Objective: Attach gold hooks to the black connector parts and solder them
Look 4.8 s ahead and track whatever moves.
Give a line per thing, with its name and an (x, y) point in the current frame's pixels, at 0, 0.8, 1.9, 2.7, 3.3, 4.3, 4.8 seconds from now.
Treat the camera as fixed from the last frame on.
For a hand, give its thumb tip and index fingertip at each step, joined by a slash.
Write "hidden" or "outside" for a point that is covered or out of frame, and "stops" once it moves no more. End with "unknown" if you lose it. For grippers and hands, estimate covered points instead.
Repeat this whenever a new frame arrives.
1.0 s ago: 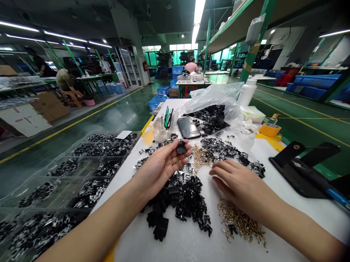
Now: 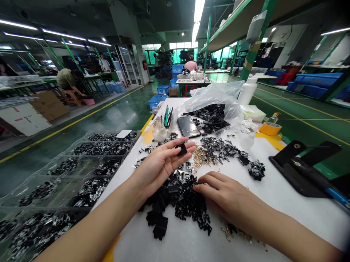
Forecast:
black connector part: (182, 149) (185, 155) (177, 158) hidden hidden hidden (198, 159)
bunch of assembled black connectors: (256, 170) (256, 170) (256, 170) (256, 170) (254, 165) (234, 176) (234, 176)
left hand: (182, 151)/(188, 139) (186, 154)/(194, 144) (193, 160)/(198, 155) (177, 164)/(177, 170) (167, 176)/(164, 179) (193, 166)/(189, 166) (205, 160)/(204, 154)
right hand: (209, 193)/(193, 192) (208, 191)/(201, 197) (207, 193)/(207, 205) (244, 152)/(239, 151) (251, 171)/(251, 170) (246, 146)/(244, 141) (236, 152)/(233, 149)

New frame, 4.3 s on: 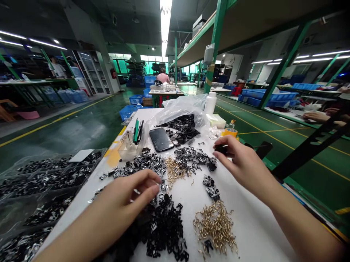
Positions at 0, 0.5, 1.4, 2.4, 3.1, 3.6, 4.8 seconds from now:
black connector part: hidden (170, 180) (170, 183) (167, 179) (156, 168) (157, 176) (167, 194)
left hand: (164, 191)/(162, 189) (176, 181)/(176, 172) (172, 182)/(177, 175) (168, 178)/(173, 170) (154, 174)/(158, 155) (159, 179)/(165, 160) (174, 191)/(178, 188)
right hand: (213, 157)/(211, 152) (207, 163)/(205, 160) (201, 170)/(199, 166) (205, 161)/(205, 160) (181, 184)/(176, 179) (178, 189)/(173, 194) (184, 197)/(185, 194)

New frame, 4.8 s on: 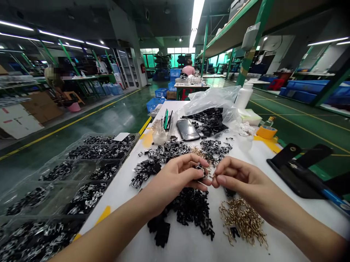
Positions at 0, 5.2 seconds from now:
black connector part: (200, 172) (202, 164)
left hand: (207, 170)/(211, 168) (210, 172)/(206, 161)

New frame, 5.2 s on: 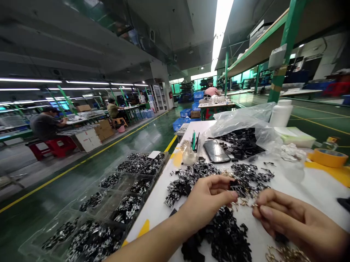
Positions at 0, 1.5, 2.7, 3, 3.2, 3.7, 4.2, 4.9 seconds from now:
black connector part: (236, 188) (251, 203) (255, 212) (256, 213) (258, 208) (260, 207) (260, 208) (241, 195)
left hand: (247, 198)/(240, 185) (254, 205)/(253, 199) (254, 208)/(257, 201) (258, 211)/(257, 204) (260, 210)/(256, 193) (251, 212)/(262, 204) (247, 214)/(263, 223) (237, 200)/(250, 192)
right hand: (256, 204)/(254, 208) (268, 214)/(257, 211) (266, 212)/(263, 215) (263, 209)/(263, 213) (268, 213)/(257, 205) (265, 217)/(258, 208) (272, 219)/(267, 220) (298, 213)/(275, 190)

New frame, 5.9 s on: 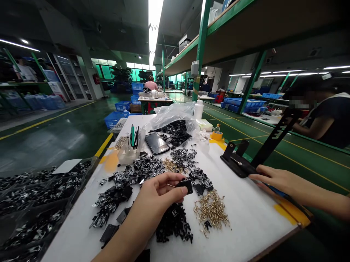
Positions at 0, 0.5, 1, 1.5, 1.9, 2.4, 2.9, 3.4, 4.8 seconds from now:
black connector part: (185, 187) (185, 187) (184, 188) (184, 189) (184, 188) (184, 187) (180, 186) (180, 185) (170, 173)
blue-handled soldering iron: (256, 175) (251, 177) (237, 202) (233, 201) (234, 201) (263, 175) (254, 171) (256, 168) (251, 169)
left hand: (187, 185)/(186, 179) (188, 187)/(185, 180) (187, 190)/(185, 183) (189, 192)/(187, 185) (190, 193)/(186, 186) (188, 186)/(185, 181) (181, 179)/(181, 180) (182, 178)/(181, 179) (176, 175)/(169, 168)
right hand: (262, 180)/(254, 180) (267, 192)/(254, 188) (267, 209)/(247, 217) (259, 210)/(242, 217) (258, 209)/(242, 218) (280, 190)/(265, 185) (258, 170)/(245, 169) (253, 172)/(256, 172) (202, 201)/(201, 207)

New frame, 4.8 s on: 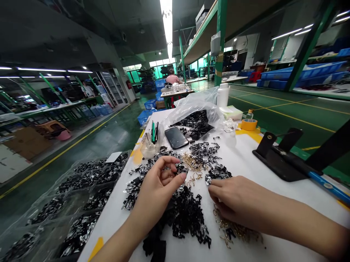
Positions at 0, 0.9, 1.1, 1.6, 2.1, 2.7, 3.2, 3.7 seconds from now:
black connector part: (181, 170) (193, 181) (194, 184) (192, 181) (195, 184) (195, 185) (197, 186) (199, 186)
left hand: (187, 172)/(180, 164) (195, 180)/(196, 169) (194, 180)/(196, 170) (200, 190)/(201, 174) (199, 192)/(193, 181) (201, 189)/(200, 179) (204, 197)/(200, 181) (206, 197)/(203, 178)
right hand: (222, 201)/(221, 207) (205, 179)/(204, 181) (204, 183)/(204, 185) (203, 179)/(208, 183) (204, 178)/(202, 180) (206, 183)/(202, 190) (204, 182)/(206, 187) (202, 181)/(208, 183)

